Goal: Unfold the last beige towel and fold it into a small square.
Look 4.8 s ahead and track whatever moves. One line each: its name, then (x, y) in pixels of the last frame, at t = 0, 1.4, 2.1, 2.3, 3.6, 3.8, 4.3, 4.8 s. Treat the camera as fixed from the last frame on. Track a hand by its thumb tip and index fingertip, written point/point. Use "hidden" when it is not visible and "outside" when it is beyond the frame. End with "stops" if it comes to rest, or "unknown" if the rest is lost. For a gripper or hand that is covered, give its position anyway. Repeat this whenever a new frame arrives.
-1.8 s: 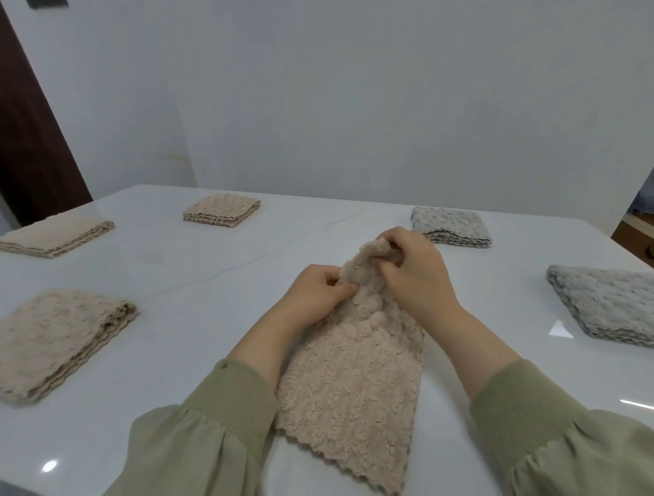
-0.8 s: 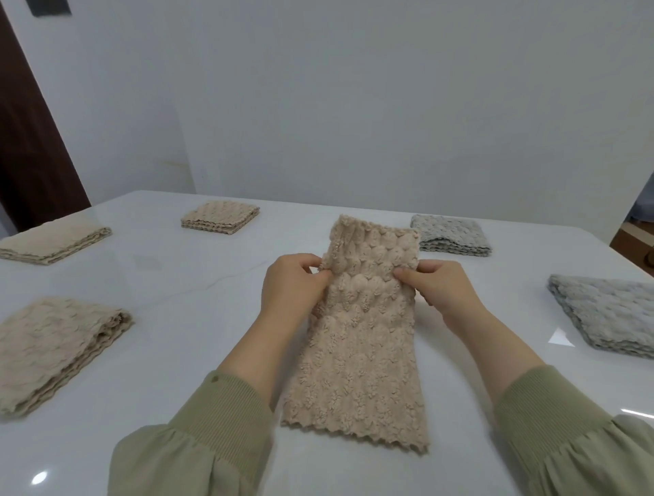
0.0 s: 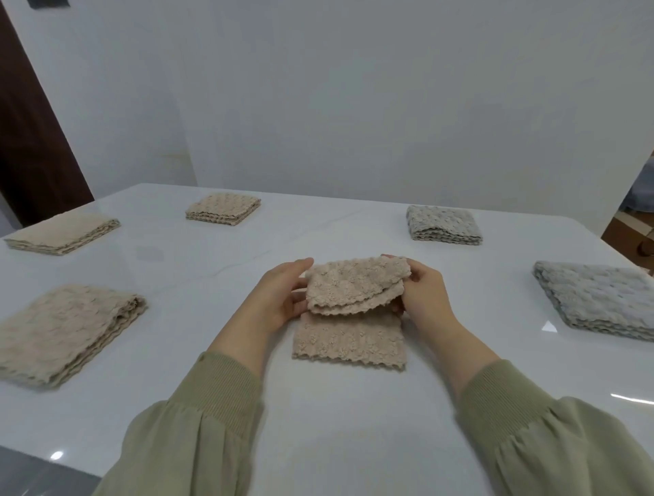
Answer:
beige textured towel: (354, 307) (352, 317) (361, 317) (361, 317) (349, 316) (349, 316) (349, 318) (340, 323)
left hand: (314, 261)/(315, 268) (316, 318)/(321, 300) (341, 307)/(343, 280) (335, 306)/(343, 283) (321, 340)/(324, 335) (314, 337)/(324, 335) (307, 349)/(306, 356) (328, 304)/(334, 279)
right hand: (391, 282)/(374, 266) (396, 327)/(396, 322) (395, 336)/(386, 332) (395, 329)/(384, 330) (395, 350)/(378, 350) (395, 349)/(378, 349) (398, 349)/(382, 354) (352, 299)/(353, 277)

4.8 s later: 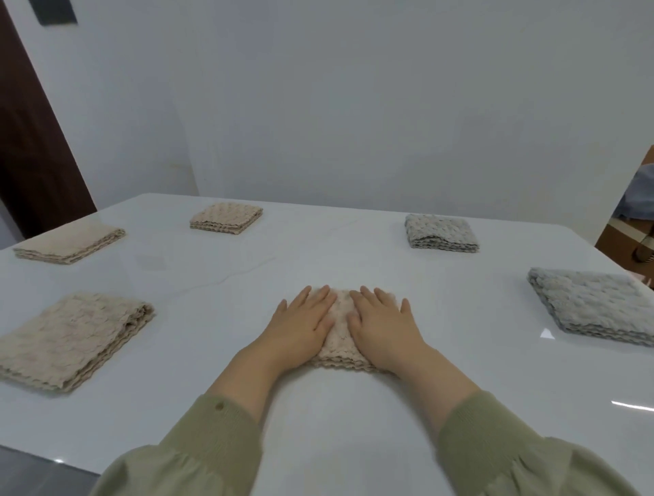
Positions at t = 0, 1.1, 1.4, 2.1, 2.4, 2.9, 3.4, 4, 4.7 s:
beige textured towel: (342, 329) (402, 361) (438, 383) (499, 421) (493, 411) (491, 405) (476, 408) (482, 415) (493, 407)
left hand: (331, 310)/(336, 287) (380, 345)/(380, 312) (416, 374)/(404, 340) (449, 398)/(443, 370) (455, 404)/(448, 366) (456, 396)/(441, 352) (434, 340)/(441, 328) (410, 389)/(396, 371) (493, 426)/(434, 435)
right hand: (353, 305)/(354, 284) (422, 331)/(427, 314) (465, 369)/(464, 348) (551, 402)/(539, 357) (537, 419)/(512, 372) (533, 401)/(508, 367) (482, 313)/(501, 335) (485, 342)/(465, 335) (472, 334)/(439, 323)

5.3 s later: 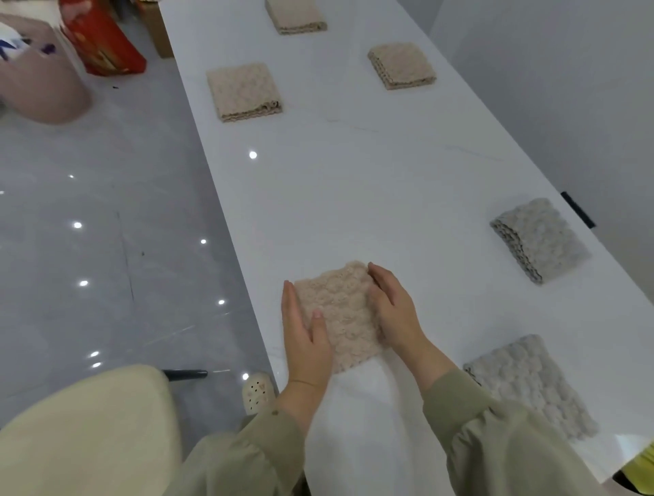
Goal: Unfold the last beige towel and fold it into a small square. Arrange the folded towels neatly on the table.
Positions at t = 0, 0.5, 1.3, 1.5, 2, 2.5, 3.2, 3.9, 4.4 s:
left hand: (315, 308)/(289, 281) (318, 260)/(329, 236) (353, 283)/(369, 265) (355, 283)/(371, 265) (341, 268)/(370, 238) (253, 164)/(270, 119) (219, 70)/(244, 49) (242, 57)/(260, 59) (253, 64)/(269, 60)
right hand: (369, 283)/(367, 262) (409, 331)/(424, 315) (372, 333)/(404, 338) (368, 330)/(401, 337) (363, 282)/(406, 274) (273, 172)/(309, 170) (235, 72)/(271, 85) (253, 90)/(281, 107) (262, 79)/(289, 99)

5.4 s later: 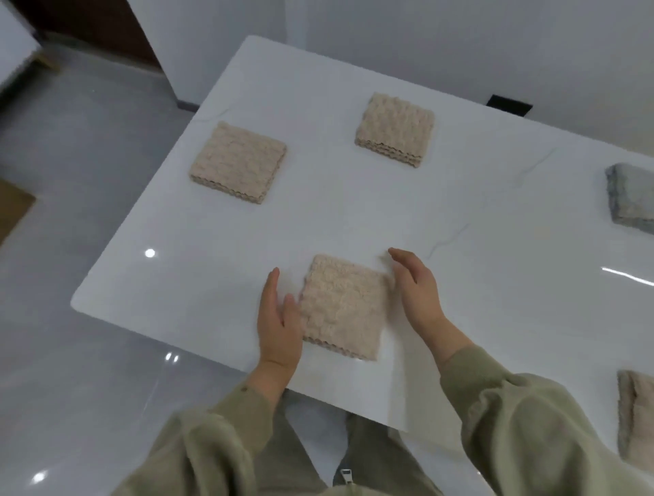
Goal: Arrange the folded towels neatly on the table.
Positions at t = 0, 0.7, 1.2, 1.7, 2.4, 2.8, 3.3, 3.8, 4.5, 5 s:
left hand: (287, 293)/(276, 269) (328, 326)/(286, 324) (327, 326)/(286, 326) (247, 310)/(207, 265) outside (19, 185)/(0, 123) (130, 133)/(139, 98) (206, 123)/(216, 117) (204, 130)/(213, 122) (208, 132)/(222, 118)
right hand: (396, 265)/(388, 250) (336, 263)/(318, 256) (334, 265)/(319, 257) (277, 284)/(276, 242) (29, 244)/(56, 204) (65, 172)/(92, 144) (163, 141)/(188, 124) (272, 145)/(290, 136) (264, 147)/(287, 141) (265, 163)/(292, 160)

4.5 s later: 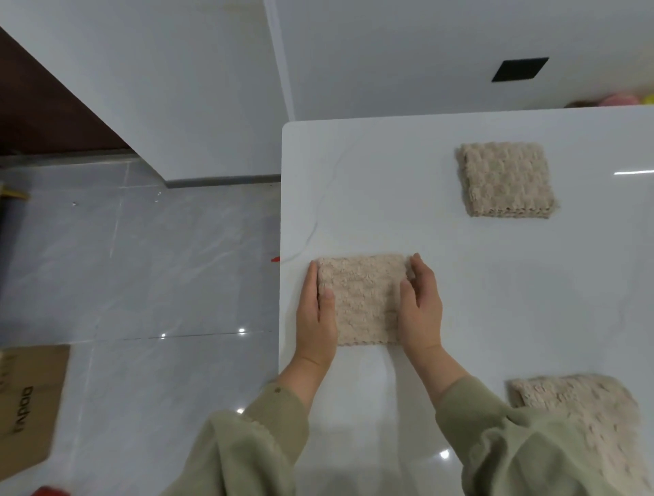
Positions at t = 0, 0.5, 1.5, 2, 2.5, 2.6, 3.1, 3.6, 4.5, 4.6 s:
left hand: (328, 288)/(316, 262) (331, 287)/(325, 255) (349, 272)/(385, 252) (385, 254)/(407, 245) (374, 261)/(398, 253) (374, 257)/(397, 248) (370, 264)/(395, 252) (360, 249)/(397, 236) (334, 88)/(371, 71) (349, 96)/(388, 80)
right hand: (403, 280)/(412, 254) (416, 301)/(430, 276) (372, 361)/(406, 372) (386, 337)/(411, 358) (381, 317)/(407, 335) (378, 320)/(404, 337) (369, 319)/(397, 335) (373, 292)/(409, 308) (341, 120)/(369, 131) (355, 129)/(380, 142)

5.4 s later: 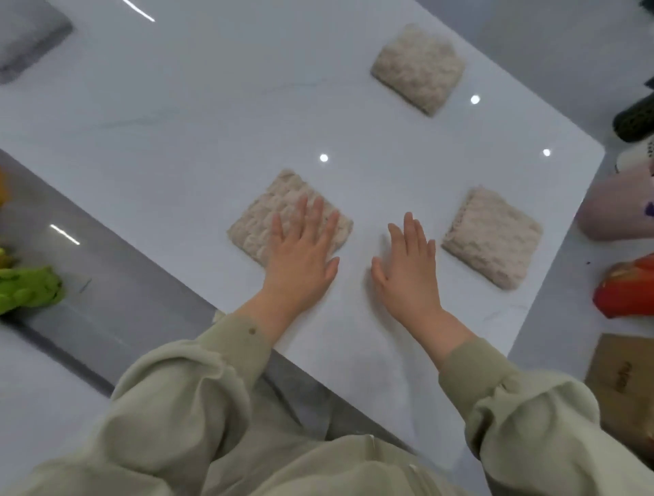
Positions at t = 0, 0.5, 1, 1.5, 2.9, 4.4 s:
beige textured towel: (286, 217) (286, 217) (291, 226) (284, 229) (277, 233) (274, 228)
left hand: (334, 253)/(330, 207) (272, 199)/(275, 165) (275, 194)/(279, 167) (265, 202)/(271, 173) (261, 246)/(224, 234) (23, 195)/outside
right hand: (378, 255)/(394, 222) (332, 248)/(361, 237) (316, 224)/(346, 217) (306, 229)/(338, 221) (286, 194)/(275, 178) (73, 178)/(99, 138)

